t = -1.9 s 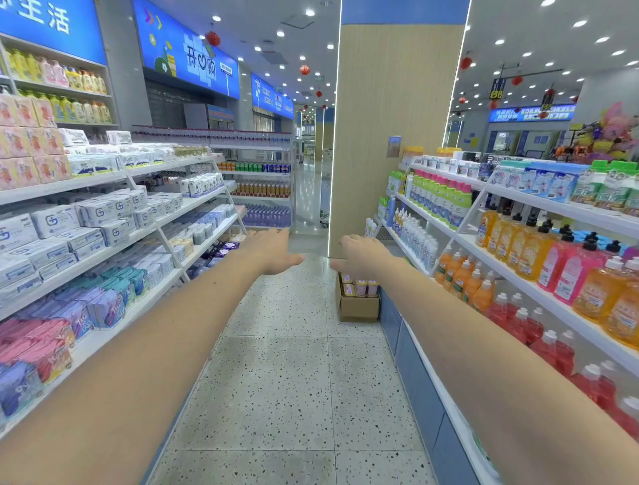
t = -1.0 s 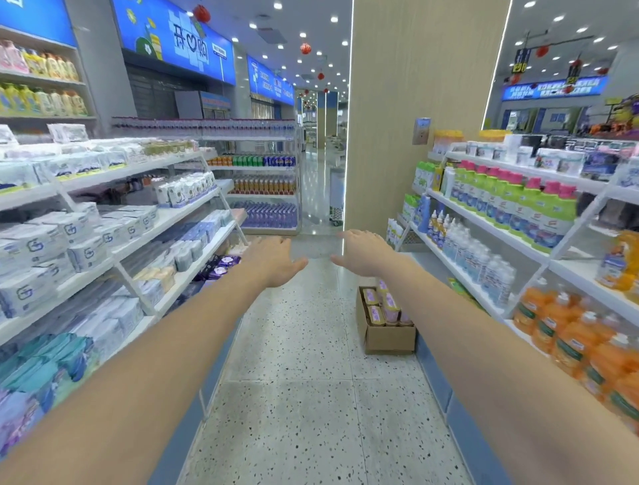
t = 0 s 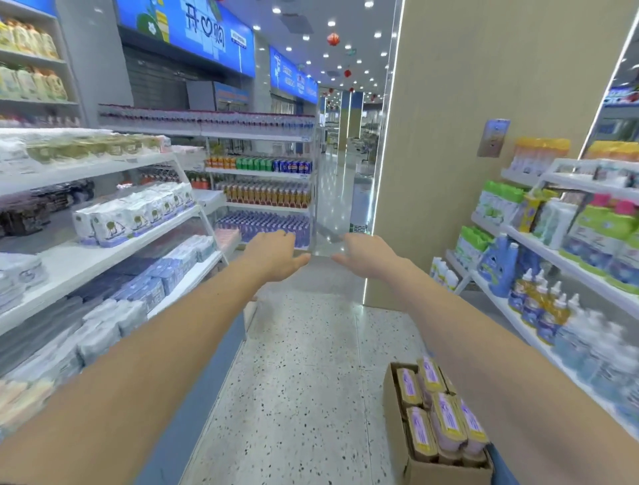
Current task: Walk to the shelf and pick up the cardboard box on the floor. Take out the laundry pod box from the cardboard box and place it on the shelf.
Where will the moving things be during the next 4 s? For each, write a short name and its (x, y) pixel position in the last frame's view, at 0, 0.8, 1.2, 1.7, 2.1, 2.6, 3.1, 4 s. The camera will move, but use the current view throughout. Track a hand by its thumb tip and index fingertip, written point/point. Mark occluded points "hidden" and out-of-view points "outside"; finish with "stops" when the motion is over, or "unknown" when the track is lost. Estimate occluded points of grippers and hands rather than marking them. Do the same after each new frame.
left hand: (309, 251)/(289, 238) (363, 182)/(355, 179) (415, 187)/(410, 185) (477, 207)/(481, 206) (485, 246)/(492, 245) (469, 293)/(478, 291) (435, 346)/(442, 345) (428, 363)/(425, 366)
right hand: (331, 251)/(341, 242) (377, 186)/(386, 182) (431, 193)/(443, 191) (496, 218)/(513, 220) (500, 267)/(516, 275) (487, 325)/(505, 332) (460, 390)/(474, 400) (457, 431)/(449, 434)

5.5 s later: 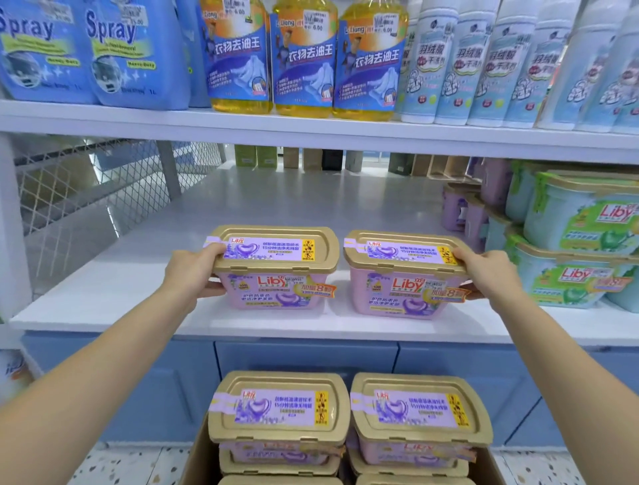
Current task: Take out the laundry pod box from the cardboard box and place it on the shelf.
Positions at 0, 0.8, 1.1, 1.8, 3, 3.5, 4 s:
purple laundry pod tub with gold lid: (280, 412) (280, 412) (280, 412) (279, 415) (247, 273) (269, 197) (274, 201)
purple laundry pod tub with gold lid: (419, 415) (419, 415) (419, 415) (419, 418) (463, 260) (428, 201) (419, 208)
left hand: (226, 245)/(227, 258) (232, 234)/(242, 251) (227, 278)/(222, 276) (238, 407)/(237, 433) (162, 264)/(180, 284) (204, 172)/(210, 198) (217, 158)/(229, 190)
right hand: (447, 245)/(454, 269) (450, 243)/(441, 265) (470, 276)/(473, 274) (460, 409)/(466, 448) (544, 234)/(528, 263) (509, 168)/(505, 197) (480, 167)/(474, 207)

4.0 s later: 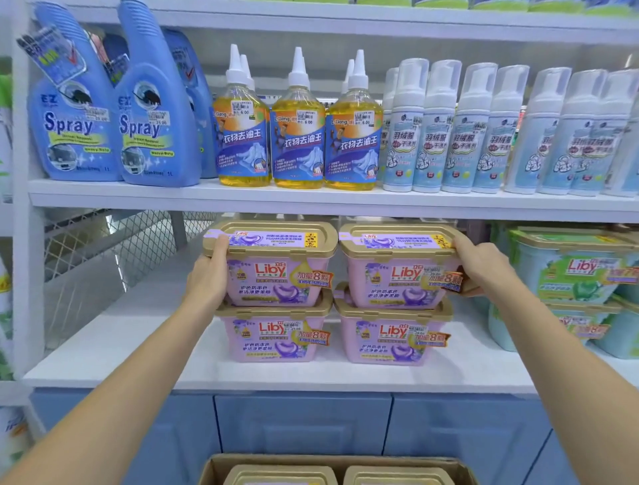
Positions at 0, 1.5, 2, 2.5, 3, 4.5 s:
purple laundry pod tub with gold lid: (274, 333) (284, 319) (319, 291) (331, 280) (332, 278) (341, 263)
purple laundry pod tub with gold lid: (390, 335) (397, 324) (417, 292) (426, 285) (427, 281) (430, 269)
purple laundry pod tub with gold lid: (272, 262) (284, 259) (323, 239) (338, 231) (340, 230) hidden
purple laundry pod tub with gold lid: (401, 265) (410, 261) (428, 241) (437, 236) (438, 234) hidden
left hand: (223, 230)/(232, 252) (277, 338)/(254, 326) (313, 307)/(291, 301) (326, 294)/(307, 287) (327, 291)/(310, 284) outside
right hand: (450, 231)/(452, 262) (398, 336)/(424, 326) (416, 305)/(437, 298) (426, 297)/(445, 283) (427, 295)/(444, 280) outside

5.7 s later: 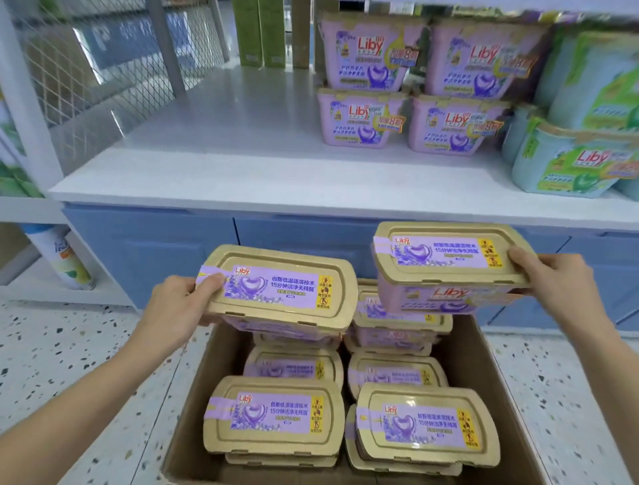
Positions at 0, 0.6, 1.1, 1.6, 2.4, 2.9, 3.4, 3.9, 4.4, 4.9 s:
purple laundry pod tub with gold lid: (280, 295) (282, 139) (292, 148) (292, 148) (289, 139) stops
purple laundry pod tub with gold lid: (451, 266) (432, 139) (414, 156) (417, 146) (418, 155) stops
purple laundry pod tub with gold lid: (295, 338) (295, 338) (295, 338) (295, 338) (295, 338) (292, 314) (291, 313) (289, 283) (268, 171) (285, 81)
purple laundry pod tub with gold lid: (401, 322) (401, 322) (401, 322) (401, 322) (401, 322) (400, 315) (398, 315) (416, 287) (453, 136) (446, 72)
left hand: (224, 266)/(216, 302) (225, 109)/(228, 139) (241, 114)/(244, 143) (233, 111)/(253, 133) (250, 221)/(241, 205) (261, 304)/(255, 314) (261, 304)/(263, 314) (244, 273)/(250, 291) (187, 121)/(199, 152) (214, 7)/(221, 53)
right hand: (509, 240)/(513, 273) (492, 108)/(492, 145) (468, 123)/(465, 155) (467, 121)/(453, 143) (459, 239)/(470, 226) (433, 314)/(441, 334) (435, 308)/(434, 333) (462, 275)/(471, 312) (534, 86)/(529, 140) (534, 17)/(532, 64)

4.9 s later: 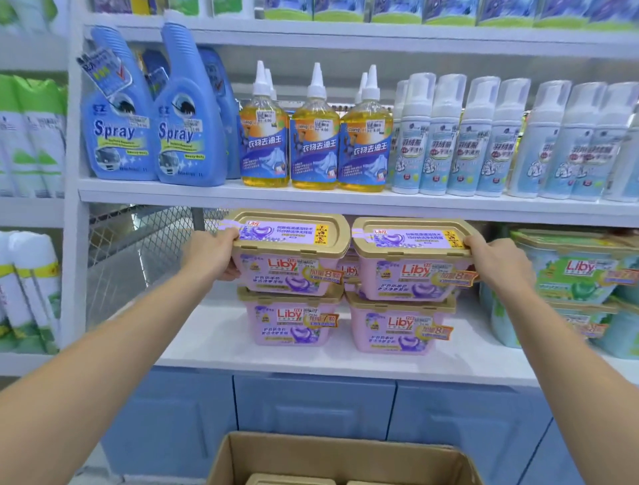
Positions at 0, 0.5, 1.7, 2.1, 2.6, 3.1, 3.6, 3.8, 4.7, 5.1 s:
purple laundry pod tub with gold lid: (290, 317) (290, 317) (290, 319) (283, 318) (218, 302) (182, 282) (185, 271) (192, 269) stops
purple laundry pod tub with gold lid: (399, 324) (399, 324) (401, 323) (393, 322) (319, 311) (268, 290) (267, 275) stops
purple laundry pod tub with gold lid: (288, 252) (296, 255) (290, 258) (282, 256) (217, 246) (180, 233) (182, 225) stops
purple laundry pod tub with gold lid: (413, 258) (411, 263) (414, 264) (406, 263) (328, 254) (270, 240) (267, 230) stops
left hand: (238, 230)/(239, 255) (253, 231)/(252, 256) (283, 333)/(255, 327) (271, 332)/(246, 327) (208, 315)/(194, 306) (172, 295)/(163, 289) (177, 284)/(168, 281) (182, 282)/(174, 279) (179, 288)/(167, 284) (185, 364)/(176, 347)
right hand: (469, 233)/(478, 255) (453, 230)/(467, 257) (409, 341)/(422, 335) (399, 339)/(414, 336) (330, 325)/(344, 323) (278, 301)/(293, 306) (278, 286)/(292, 286) (281, 283)/(295, 281) (300, 308)/(315, 294) (349, 376)/(370, 359)

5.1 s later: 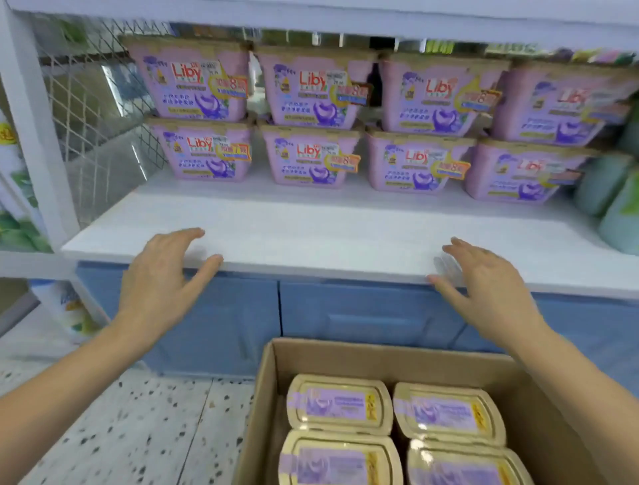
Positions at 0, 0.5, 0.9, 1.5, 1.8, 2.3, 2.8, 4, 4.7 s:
purple laundry pod tub with gold lid: hidden outside outside outside outside outside (320, 253) (331, 203) (324, 205)
purple laundry pod tub with gold lid: hidden outside outside outside outside (540, 483) (542, 231) (478, 212) (481, 209)
left hand: (220, 265)/(202, 243) outside/(276, 448) outside outside outside (268, 472)/outside (248, 224)/(251, 255) (276, 168)/(279, 197) (322, 474)/(309, 441)
right hand: (435, 282)/(453, 263) (552, 461)/(561, 437) outside/(558, 460) outside outside (625, 460)/outside outside (567, 175)/(557, 185) (542, 478)/(546, 460)

